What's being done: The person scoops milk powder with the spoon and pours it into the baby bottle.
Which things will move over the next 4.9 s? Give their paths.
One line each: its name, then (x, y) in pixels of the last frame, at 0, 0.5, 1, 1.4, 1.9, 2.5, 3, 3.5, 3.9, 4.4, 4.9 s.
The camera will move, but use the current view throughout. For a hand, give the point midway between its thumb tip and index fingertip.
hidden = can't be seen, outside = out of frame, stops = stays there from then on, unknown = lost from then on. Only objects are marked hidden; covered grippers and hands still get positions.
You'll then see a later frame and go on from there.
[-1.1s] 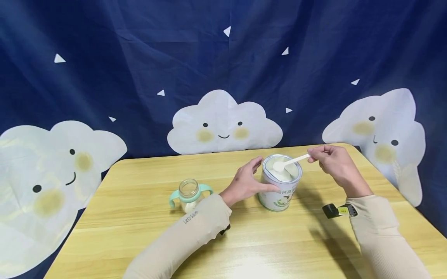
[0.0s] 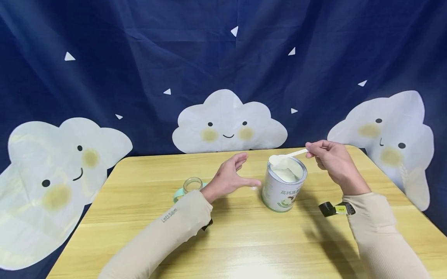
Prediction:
white plastic measuring spoon: (288, 156) (281, 155) (274, 154) (265, 156) (256, 156) (244, 159) (233, 161) (220, 166) (212, 170) (207, 177) (204, 177)
left hand: (253, 168) (247, 168) (240, 165) (229, 164) (218, 169) (204, 173) (197, 182) (194, 188) stops
right hand: (305, 148) (298, 147) (292, 145) (282, 146) (273, 147) (260, 149) (249, 151) (235, 156) (227, 161) (217, 167) (217, 175)

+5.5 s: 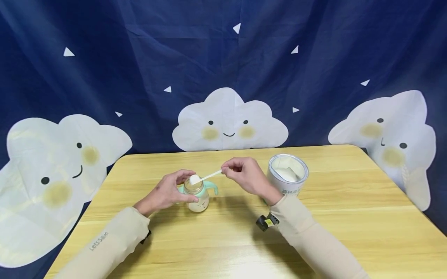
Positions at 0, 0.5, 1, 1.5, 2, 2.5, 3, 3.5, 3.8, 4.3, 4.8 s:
white plastic measuring spoon: (207, 177) (215, 169) (235, 161) (257, 155) (273, 154) (288, 154) (300, 157) (304, 166) (302, 168) (295, 168) (286, 167)
left hand: (195, 188) (196, 180) (204, 173) (214, 169) (226, 169) (238, 171) (250, 172) (265, 175) (270, 174) (280, 175) (281, 175)
right hand: (221, 172) (231, 163) (251, 153) (276, 149) (293, 148) (307, 148) (316, 149) (307, 158) (303, 160) (297, 159) (286, 163)

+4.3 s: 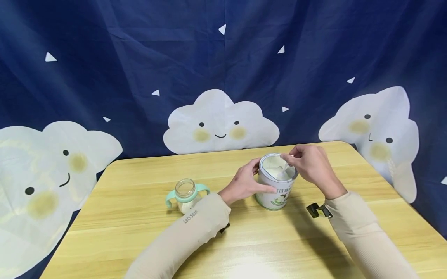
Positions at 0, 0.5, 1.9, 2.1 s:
white plastic measuring spoon: (285, 167) (277, 167) (285, 158) (285, 156)
left hand: (271, 175) (272, 174) (254, 169) (251, 167)
right hand: (286, 158) (276, 162) (302, 153) (301, 152)

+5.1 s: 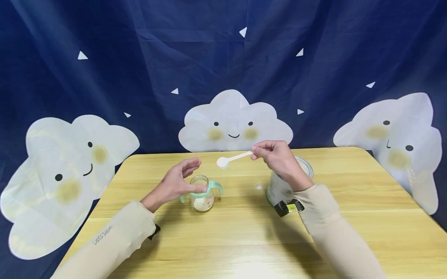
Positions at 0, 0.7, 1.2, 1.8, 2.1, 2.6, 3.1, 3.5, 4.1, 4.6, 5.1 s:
white plastic measuring spoon: (235, 157) (225, 162) (218, 165) (211, 172) (210, 176) (210, 178) (213, 173) (221, 167) (241, 159) (258, 157) (274, 155)
left hand: (201, 175) (200, 186) (200, 186) (200, 186) (200, 186) (200, 186) (200, 187) (204, 180) (217, 169) (228, 168) (240, 168)
right hand: (251, 150) (239, 154) (233, 158) (224, 166) (223, 172) (224, 176) (227, 169) (236, 162) (257, 154) (276, 152) (291, 150)

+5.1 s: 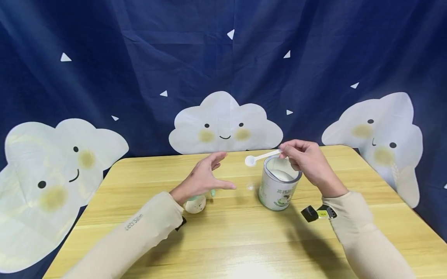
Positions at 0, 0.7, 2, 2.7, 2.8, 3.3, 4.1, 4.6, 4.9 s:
white plastic measuring spoon: (263, 156) (287, 155) (289, 170) (274, 168) (274, 168) (283, 165) (289, 163) (288, 157) (284, 156)
left hand: (230, 169) (248, 171) (274, 175) (276, 175) (276, 175) (275, 175) (270, 172) (263, 171) (257, 171)
right hand: (280, 150) (302, 145) (288, 165) (274, 167) (274, 167) (296, 159) (306, 160) (305, 154) (301, 152)

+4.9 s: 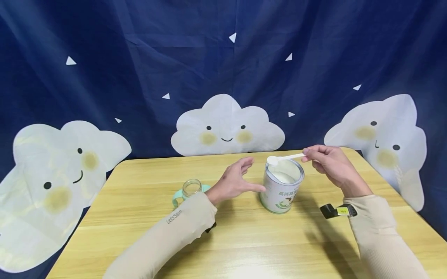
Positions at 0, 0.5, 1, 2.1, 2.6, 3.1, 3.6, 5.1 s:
white plastic measuring spoon: (286, 158) (276, 157) (266, 157) (241, 160) (233, 162) (223, 165) (212, 169) (202, 183)
left hand: (258, 173) (248, 170) (236, 167) (210, 171) (203, 177) (199, 187) (196, 190) (196, 190)
right hand: (303, 154) (292, 152) (283, 152) (257, 155) (248, 156) (239, 159) (227, 164) (215, 180)

